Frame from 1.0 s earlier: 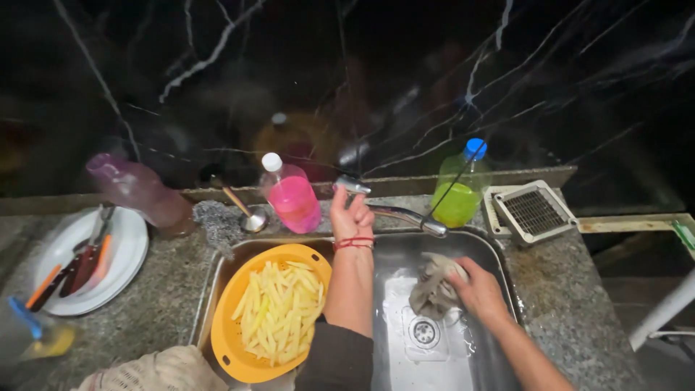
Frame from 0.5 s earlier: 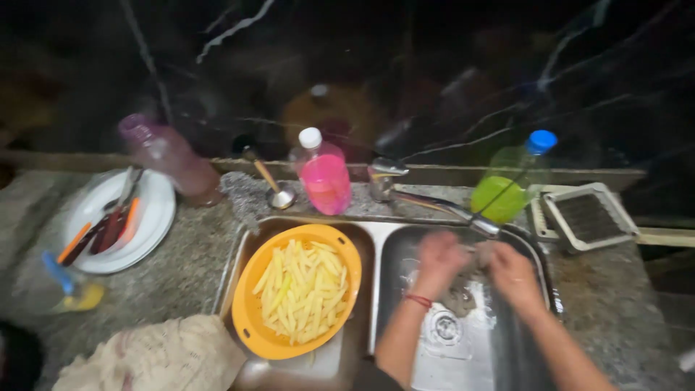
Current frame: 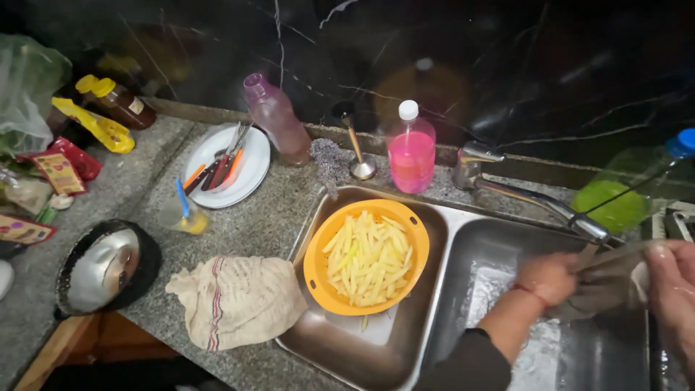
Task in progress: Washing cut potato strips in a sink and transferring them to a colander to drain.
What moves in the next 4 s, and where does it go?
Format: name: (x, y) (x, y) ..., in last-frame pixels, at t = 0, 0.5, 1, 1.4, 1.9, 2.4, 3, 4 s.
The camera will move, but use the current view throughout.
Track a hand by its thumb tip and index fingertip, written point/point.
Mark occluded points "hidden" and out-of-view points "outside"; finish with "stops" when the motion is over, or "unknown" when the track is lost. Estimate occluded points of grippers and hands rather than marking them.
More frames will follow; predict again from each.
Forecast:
wet grey striped dishcloth: (606, 282) (595, 294) (603, 309) (484, 373) (523, 308) (576, 299) (637, 278) (567, 299)
left hand: (577, 274)/(587, 258) (522, 253)/(546, 246) (485, 276)/(498, 266) outside (516, 337)/(524, 331) (563, 281)/(565, 274) (586, 295)/(603, 261) (555, 274)/(562, 265)
right hand: (654, 255)/(639, 258) (693, 304)/(678, 279) outside/(694, 325) outside (550, 356)/(536, 336) (608, 269)/(612, 262) outside (585, 303)/(548, 294)

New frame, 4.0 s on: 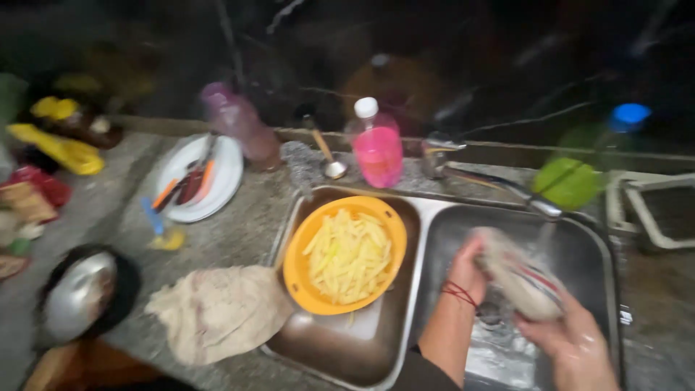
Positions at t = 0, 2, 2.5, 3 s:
wet grey striped dishcloth: (519, 277) (521, 373) hidden hidden
left hand: (505, 255)/(511, 245) (589, 369)/(537, 374) (550, 363)/(519, 362) (484, 197)/(473, 141)

